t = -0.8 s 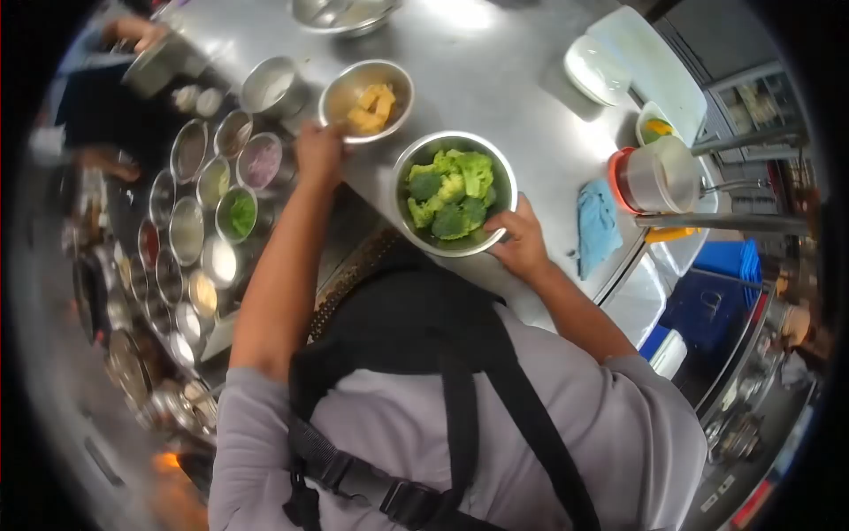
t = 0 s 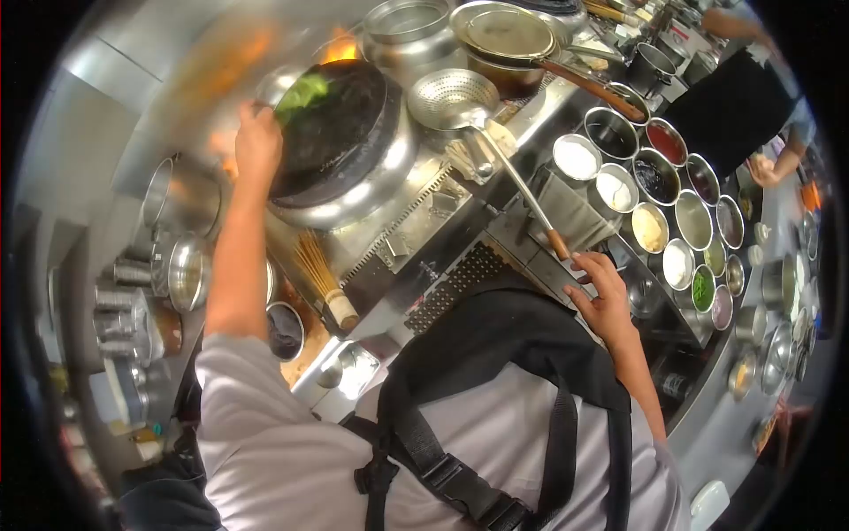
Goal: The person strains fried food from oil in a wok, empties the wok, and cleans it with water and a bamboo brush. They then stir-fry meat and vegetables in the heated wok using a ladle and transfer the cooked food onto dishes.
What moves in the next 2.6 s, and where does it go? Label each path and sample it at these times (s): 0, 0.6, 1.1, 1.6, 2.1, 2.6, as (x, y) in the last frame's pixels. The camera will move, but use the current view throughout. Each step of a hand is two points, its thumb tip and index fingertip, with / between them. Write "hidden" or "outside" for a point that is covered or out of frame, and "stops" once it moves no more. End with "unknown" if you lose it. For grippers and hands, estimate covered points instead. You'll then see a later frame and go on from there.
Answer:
large steel mixing bowl: (283, 93) (635, 276) (640, 367) (677, 342) (612, 257) (517, 221)
broccoli florets: (302, 94) (315, 131) stops
orange carrot slices: hidden (633, 319) (619, 378) (676, 352) (604, 264) (499, 256)
left hand: (264, 118)/(260, 114) (589, 255)/(591, 258) (507, 205)/(512, 199) (512, 216)/(510, 214) (583, 236)/(585, 222) (481, 248)/(487, 236)
right hand: (573, 288)/(581, 257) (657, 299)/(665, 281) (629, 386)/(624, 384) (678, 369)/(680, 364) (629, 284)/(637, 268) (557, 230)/(552, 220)

